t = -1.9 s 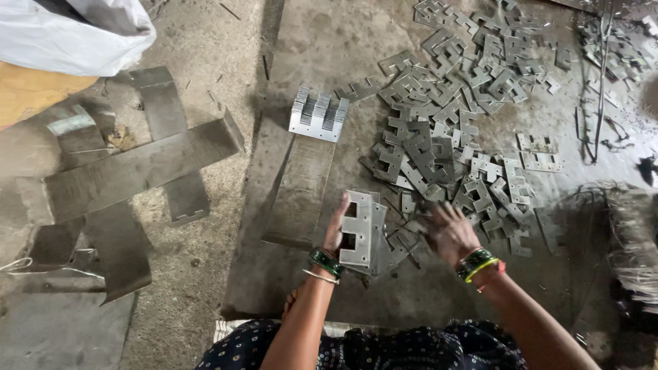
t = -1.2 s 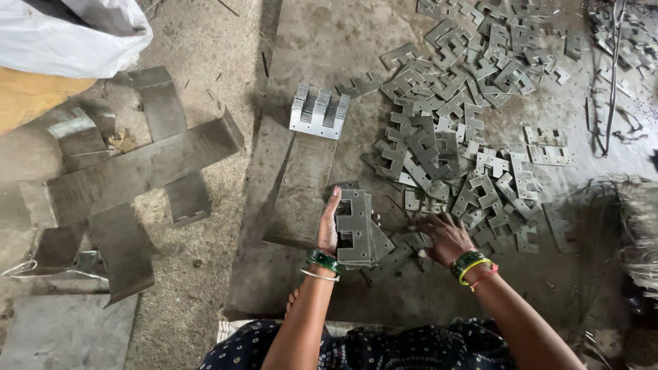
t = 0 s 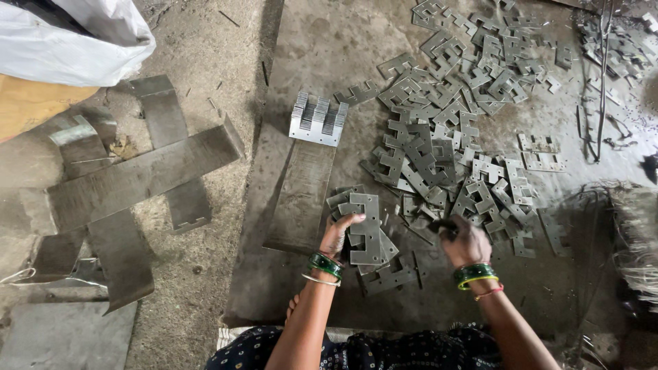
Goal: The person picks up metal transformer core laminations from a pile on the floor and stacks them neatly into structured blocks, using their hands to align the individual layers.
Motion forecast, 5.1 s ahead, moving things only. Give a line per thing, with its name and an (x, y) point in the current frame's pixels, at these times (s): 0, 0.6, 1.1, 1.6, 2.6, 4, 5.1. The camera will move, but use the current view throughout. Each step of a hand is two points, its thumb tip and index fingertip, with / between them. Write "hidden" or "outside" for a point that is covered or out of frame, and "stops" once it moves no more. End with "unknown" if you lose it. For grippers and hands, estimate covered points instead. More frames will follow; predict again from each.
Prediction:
bunch of E-shaped metal laminations: (364, 229) (357, 230) (355, 228) (352, 231) (351, 231) (362, 235) (382, 253)
single E-shaped metal lamination: (389, 279) (389, 279) (389, 279) (427, 278) (473, 277) (588, 296) (588, 296)
left hand: (358, 218)/(360, 213) (333, 200)/(347, 198) (325, 197)/(351, 204) (330, 196)/(353, 202) (338, 195)/(360, 199) (380, 227)/(372, 220) (363, 211)/(374, 226)
right hand: (445, 228)/(444, 223) (389, 250)/(405, 225) (395, 217)/(403, 194) (381, 285)/(388, 245) (473, 277)/(472, 264) (517, 279)/(522, 267) (400, 273)/(415, 243)

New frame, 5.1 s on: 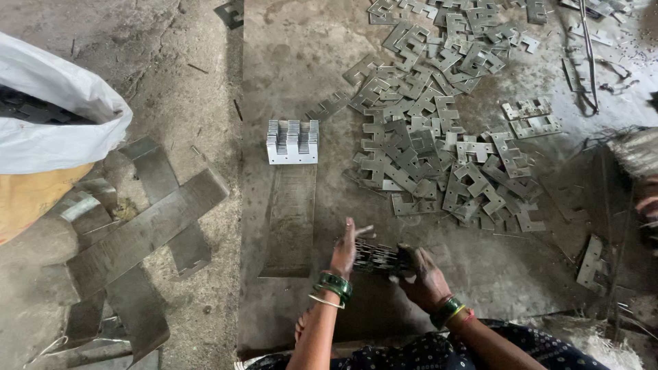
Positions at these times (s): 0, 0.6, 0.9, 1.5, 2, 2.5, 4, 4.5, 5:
bunch of E-shaped metal laminations: (378, 258) (387, 263) (384, 266) (280, 206) (289, 158) stops
two-pronged metal hook rod: (611, 226) (611, 226) (611, 226) hidden hidden hidden hidden (403, 124) (464, 185)
left hand: (346, 222)/(365, 233) (353, 227)/(373, 223) (344, 218)/(355, 221) (297, 207)/(298, 199) (300, 205)/(303, 198) (318, 205)/(320, 201) (335, 203)/(330, 201) (347, 211)/(344, 210) (350, 214)/(346, 211)
right hand: (393, 277)/(402, 244) (397, 284)/(411, 236) (396, 284)/(396, 250) (288, 210)/(283, 186) (313, 165)/(311, 124) (527, 212)/(538, 200) (551, 154)/(548, 154) (403, 155)/(411, 152) (512, 242)/(506, 227)

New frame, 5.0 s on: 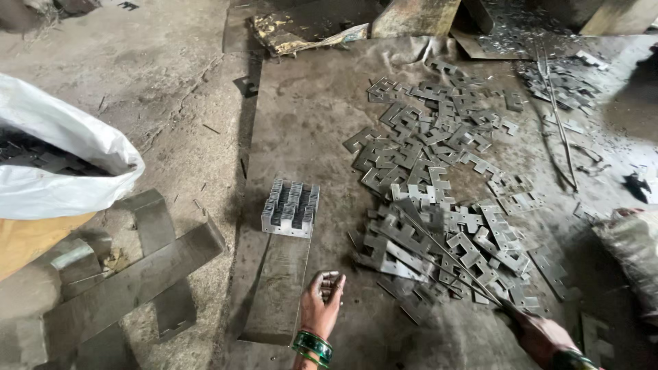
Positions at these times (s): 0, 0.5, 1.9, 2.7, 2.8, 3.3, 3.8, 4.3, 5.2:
two-pronged metal hook rod: (453, 258) (419, 185) (605, 267) (548, 268) (549, 278) (577, 228) (529, 312) (639, 363) (583, 291)
left hand: (343, 280)/(339, 277) (346, 279)/(341, 277) (361, 297)/(350, 285) (366, 298)/(357, 285) (365, 301)/(356, 286) (365, 301)/(354, 285) (371, 307)/(360, 290) (371, 307)/(359, 290) (373, 316)/(367, 297)
right hand: (505, 318)/(498, 302) (427, 214)/(432, 206) (605, 309)/(613, 310) (559, 339)/(569, 322) (560, 356)/(571, 330) (571, 267)/(591, 256) outside outside outside/(625, 356)

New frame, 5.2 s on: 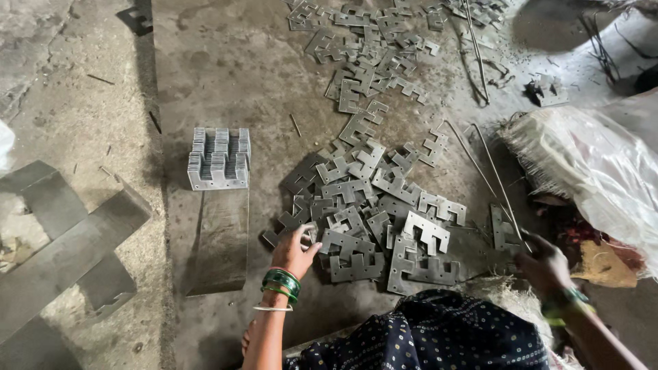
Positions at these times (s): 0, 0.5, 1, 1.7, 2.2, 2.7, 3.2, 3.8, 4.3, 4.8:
bunch of E-shaped metal laminations: hidden (349, 250) (353, 265) (346, 266) (339, 259) (348, 252) (336, 257) (335, 258) (332, 255) (324, 256)
two-pronged metal hook rod: (493, 185) (479, 173) stops
left hand: (320, 244)/(312, 228) (358, 260)/(353, 246) (346, 236)/(354, 233) (351, 240)/(360, 249) (345, 234)/(350, 235) (327, 231)/(341, 226) (330, 227)/(345, 235) (328, 230)/(335, 227) (318, 228)/(323, 227) (308, 223)/(309, 225)
right hand: (514, 253)/(523, 229) (430, 238)/(431, 213) (408, 266)/(388, 256) (414, 241)/(404, 219) (409, 226)/(406, 201) (412, 249)/(409, 230) (439, 265)/(425, 253) (412, 244)/(403, 226) (414, 247)/(415, 239) (360, 281)/(345, 262)

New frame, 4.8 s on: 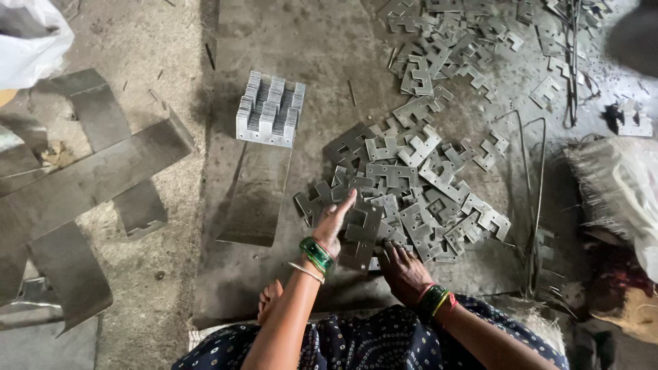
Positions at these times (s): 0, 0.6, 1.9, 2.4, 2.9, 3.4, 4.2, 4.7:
bunch of E-shaped metal laminations: (360, 234) (347, 225) (346, 222) (342, 218) (336, 213) (333, 211) (329, 212) (336, 215)
left hand: (353, 197)/(349, 200) (327, 184)/(330, 178) (346, 197)/(350, 194) (317, 185)/(324, 180) (313, 183)/(316, 184) (314, 184)/(322, 180) (304, 183)/(309, 175) (320, 184)/(331, 189)
right hand: (389, 268)/(378, 245) (386, 231)/(393, 210) (387, 231)/(403, 214) (379, 212)/(373, 190) (379, 203)/(365, 178) (379, 201)/(389, 187) (358, 232)/(349, 207) (394, 214)/(396, 208)

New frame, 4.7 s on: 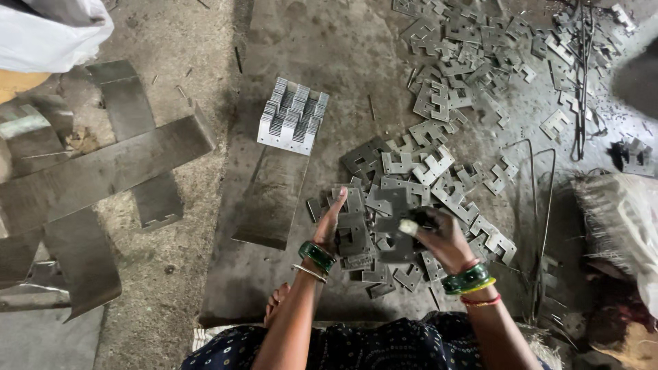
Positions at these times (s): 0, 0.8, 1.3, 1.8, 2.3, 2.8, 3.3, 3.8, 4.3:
bunch of E-shaped metal laminations: (352, 225) (361, 234) (357, 228) (352, 224) (343, 232) (354, 228) (334, 223) (326, 214) (326, 218)
left hand: (339, 194)/(347, 199) (346, 198)/(349, 191) (341, 196)/(349, 199) (348, 202)/(357, 194) (331, 192)/(353, 195) (334, 193)/(354, 196) (321, 214)/(324, 182) (309, 177)/(323, 176) (309, 185)/(310, 180)
right hand: (412, 229)/(413, 224) (422, 248)/(405, 221) (409, 217)/(408, 202) (384, 246)/(390, 224) (383, 255)/(396, 237) (410, 213)/(409, 192) (411, 188)/(412, 170) (358, 223)/(335, 196) (400, 203)/(384, 177)

